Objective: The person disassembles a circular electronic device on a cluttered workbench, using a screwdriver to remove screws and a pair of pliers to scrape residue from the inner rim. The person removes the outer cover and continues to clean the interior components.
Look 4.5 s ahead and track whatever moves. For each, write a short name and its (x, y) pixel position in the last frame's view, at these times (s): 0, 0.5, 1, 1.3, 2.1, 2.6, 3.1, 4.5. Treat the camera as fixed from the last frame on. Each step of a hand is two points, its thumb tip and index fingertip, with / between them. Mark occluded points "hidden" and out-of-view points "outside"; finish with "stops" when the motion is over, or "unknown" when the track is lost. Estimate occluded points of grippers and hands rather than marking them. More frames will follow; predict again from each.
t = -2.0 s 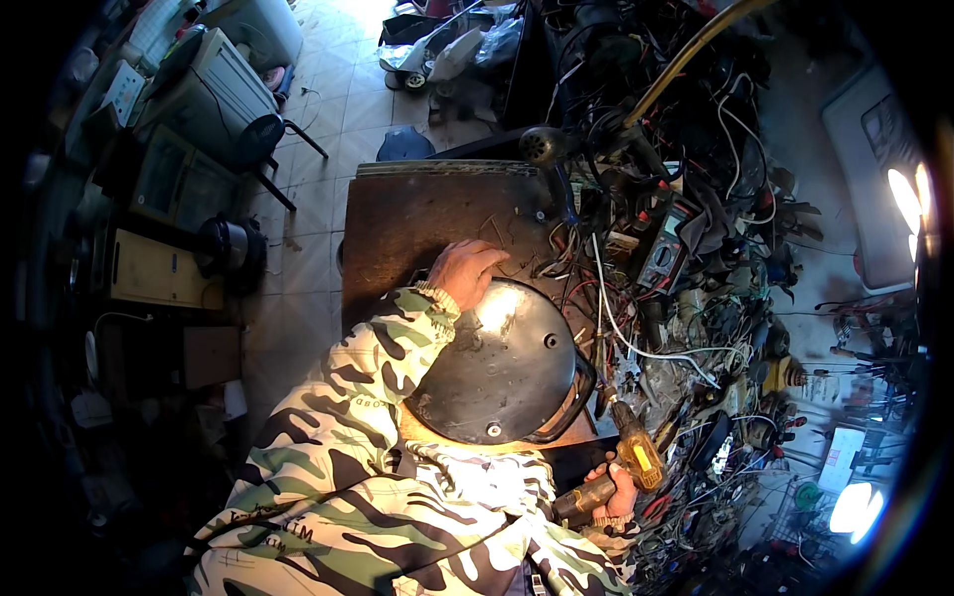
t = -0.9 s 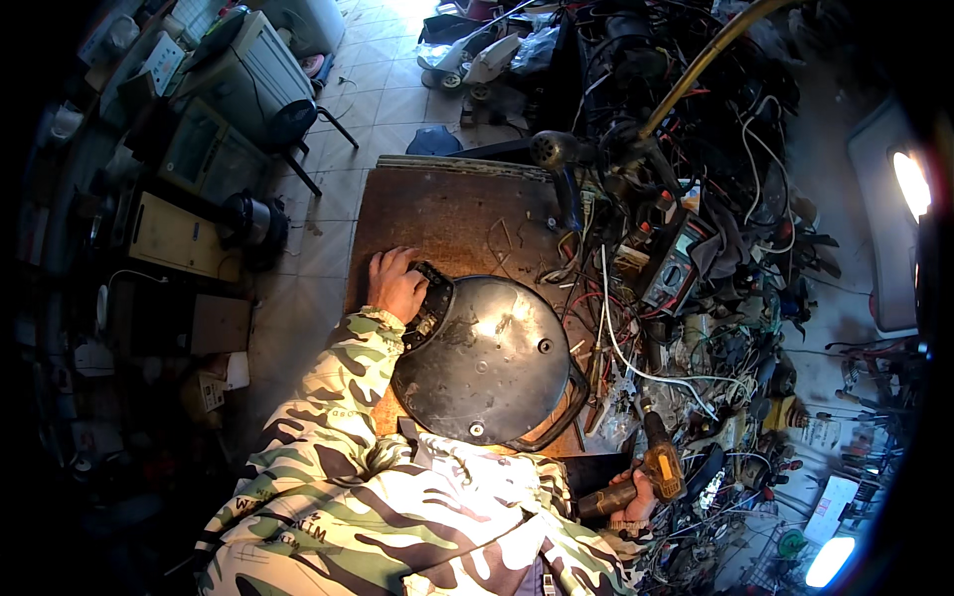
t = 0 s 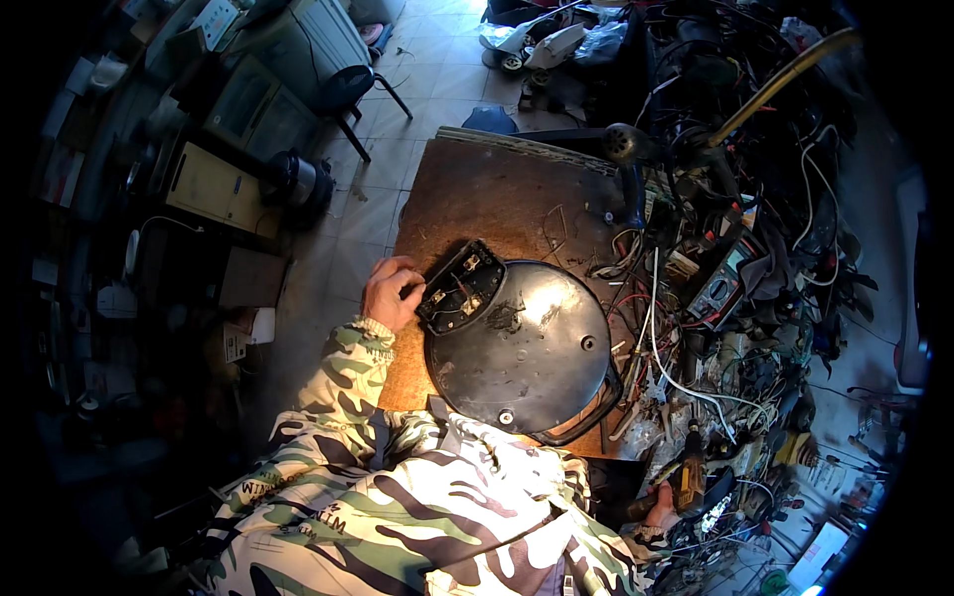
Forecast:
yellow and black cordless drill: (687, 477) (666, 465) (713, 447) (711, 444) hidden hidden hidden hidden
left hand: (420, 287)/(417, 279) (433, 280)/(436, 261) (434, 307)/(434, 298) (424, 311)/(418, 293) (439, 298)/(437, 284) (441, 300)/(442, 287) (452, 293)/(446, 272) (411, 319)/(405, 303)
right hand: (667, 483)/(660, 484) (645, 481)/(676, 470) (688, 467)/(717, 454) (676, 452)/(692, 445) (598, 398)/(586, 412) (600, 396)/(588, 412) (598, 398)/(585, 410) (635, 373)/(658, 370)

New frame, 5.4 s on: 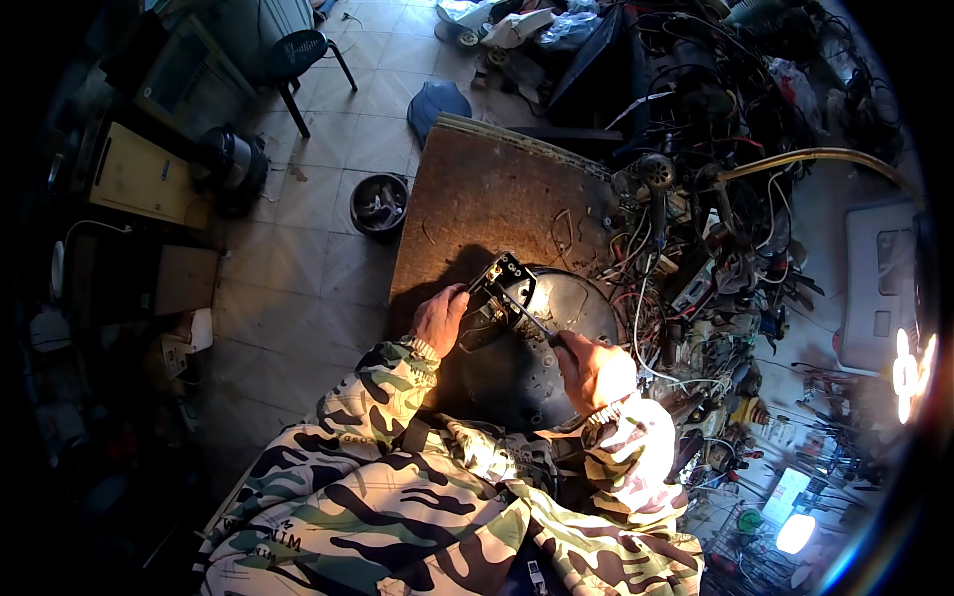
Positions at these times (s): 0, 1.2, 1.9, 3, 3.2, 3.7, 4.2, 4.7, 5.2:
long screwdriver with dark handle: (550, 337) (538, 323) (565, 342) (515, 355) (502, 365) (492, 363) (483, 365) (453, 352) (450, 342)
right hand: (560, 350)/(566, 337) (548, 335)/(557, 334) (583, 350)/(576, 343) (518, 375)/(523, 366) (501, 382)/(507, 381) (488, 381)/(495, 385) (476, 380)/(482, 380) (441, 364)/(434, 371) (427, 354)/(418, 360)

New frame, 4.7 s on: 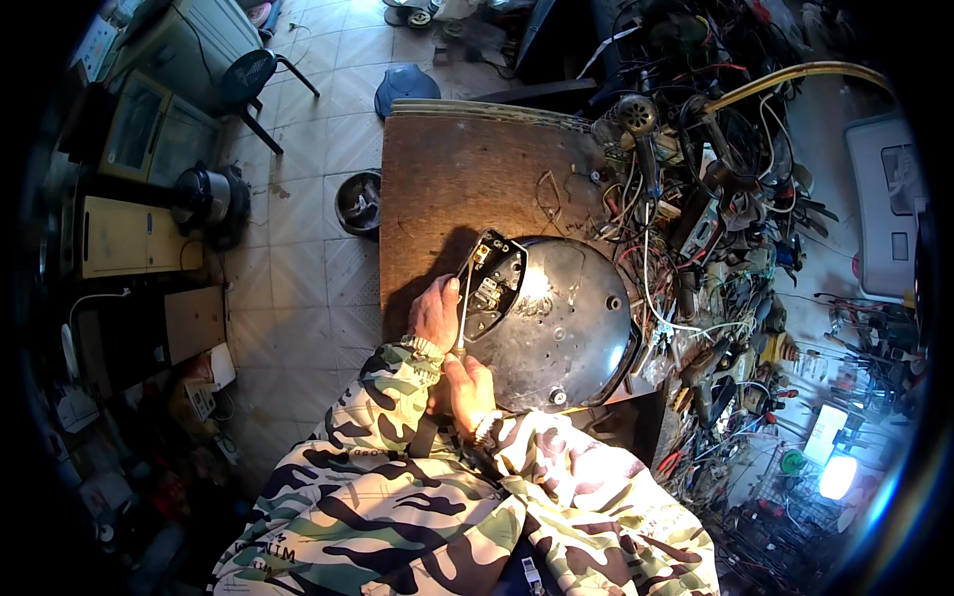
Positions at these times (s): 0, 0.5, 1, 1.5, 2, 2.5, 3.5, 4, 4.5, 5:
long screwdriver with dark handle: (459, 344) (456, 332) (456, 318) (452, 338) (449, 338) (451, 333) (457, 336) (477, 342) (480, 374) (648, 354)
right hand: (449, 359)/(444, 366) (434, 350)/(427, 357) (433, 348)/(434, 350) (438, 347)/(437, 357) (433, 344)/(428, 348) (430, 343)/(428, 350) (436, 339)/(433, 352) (464, 347)/(461, 363) (466, 393)/(465, 402) (638, 359)/(644, 358)

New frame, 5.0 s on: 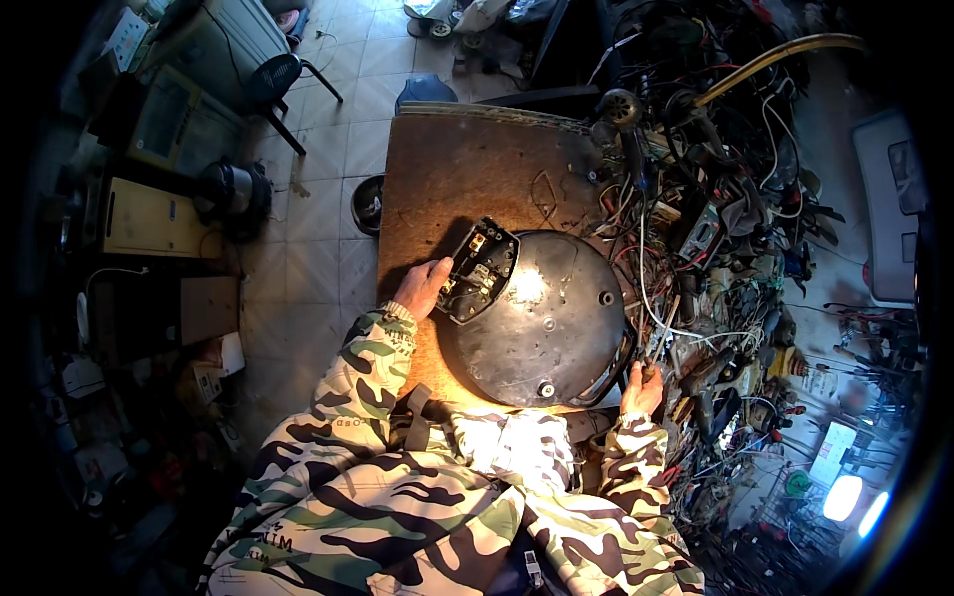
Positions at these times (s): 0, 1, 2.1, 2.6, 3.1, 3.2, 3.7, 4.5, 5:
long screwdriver with dark handle: (645, 359) (655, 353) (634, 351) (606, 370) (599, 372) (602, 381) (616, 405) (546, 351) (551, 357)
left hand: (448, 259)/(447, 272) (437, 240)/(426, 265) (460, 312)/(458, 298) (446, 307)/(444, 299) (590, 362)/(584, 363) (600, 365)/(597, 369) (573, 367)/(578, 368) (477, 346)/(487, 359) (475, 332)/(483, 341)
right hand: (635, 363)/(643, 364) (634, 363)/(640, 361) (622, 354)/(624, 359) (594, 381)/(601, 377) (599, 399)/(604, 375) (609, 415)/(615, 390) (626, 424)/(626, 405) (567, 372)/(559, 349) (579, 382)/(571, 355)

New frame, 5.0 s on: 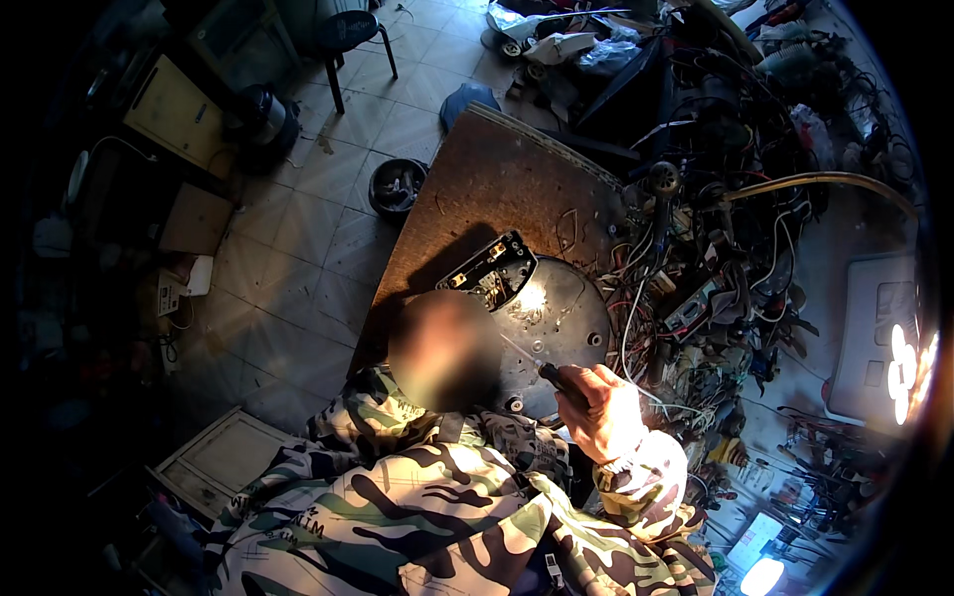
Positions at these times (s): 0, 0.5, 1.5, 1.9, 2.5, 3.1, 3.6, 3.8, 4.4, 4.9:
long screwdriver with dark handle: (546, 370) (584, 336) (567, 298) (569, 302) (611, 405) (642, 388) (634, 362) (643, 365) (646, 377) (637, 369)
left hand: (467, 332)/(470, 343) (469, 329)/(474, 336) (467, 322)/(470, 318) (472, 327)/(481, 325) (547, 327)/(552, 333) (502, 356)/(506, 357) (512, 354)/(517, 355) (514, 352)/(519, 354) (545, 360)/(548, 364) (532, 358)/(536, 360)
right hand: (565, 398)/(565, 373) (599, 367)/(603, 341) (592, 326)/(579, 306) (595, 329)/(583, 308) (631, 439)/(639, 417) (647, 413)/(651, 399) (642, 386)/(644, 371) (651, 392)/(651, 375) (653, 398)/(654, 387) (647, 390)/(647, 376)

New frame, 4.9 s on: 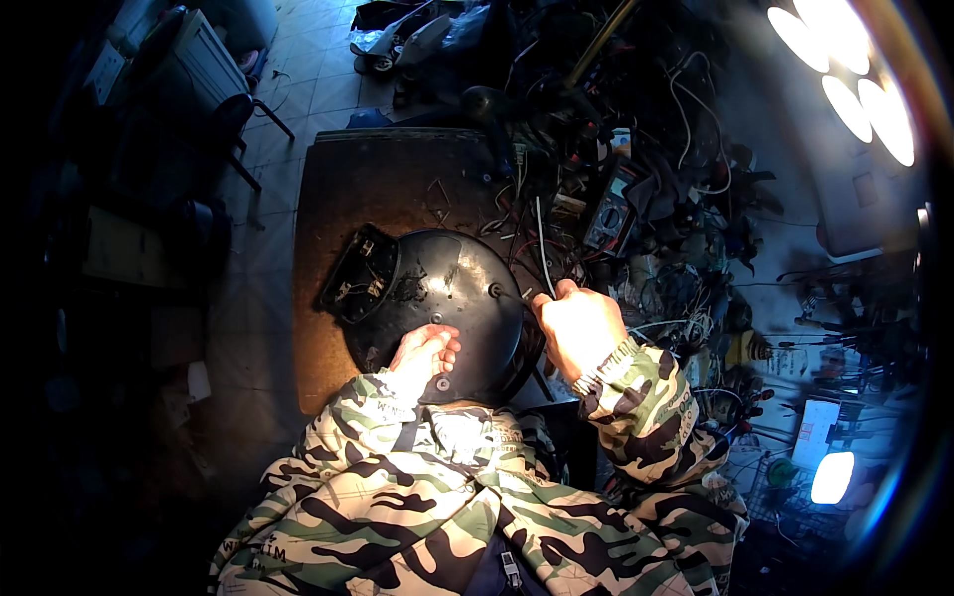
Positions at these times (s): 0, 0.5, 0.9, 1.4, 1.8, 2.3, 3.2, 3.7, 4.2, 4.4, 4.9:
long screwdriver with dark handle: (529, 302) (528, 303) (531, 303) (536, 305) (546, 315) (524, 391) (455, 403) (464, 411) (466, 413) (465, 410) (444, 401)
right hand: (551, 321)/(546, 306) (550, 320)/(545, 307) (556, 325)/(549, 308) (559, 328)/(552, 309) (571, 337)/(565, 326) (559, 411)/(544, 393) (450, 441)/(458, 437) (471, 438)/(472, 427) (477, 439)/(485, 430) (474, 436)/(483, 433) (457, 433)/(452, 417)

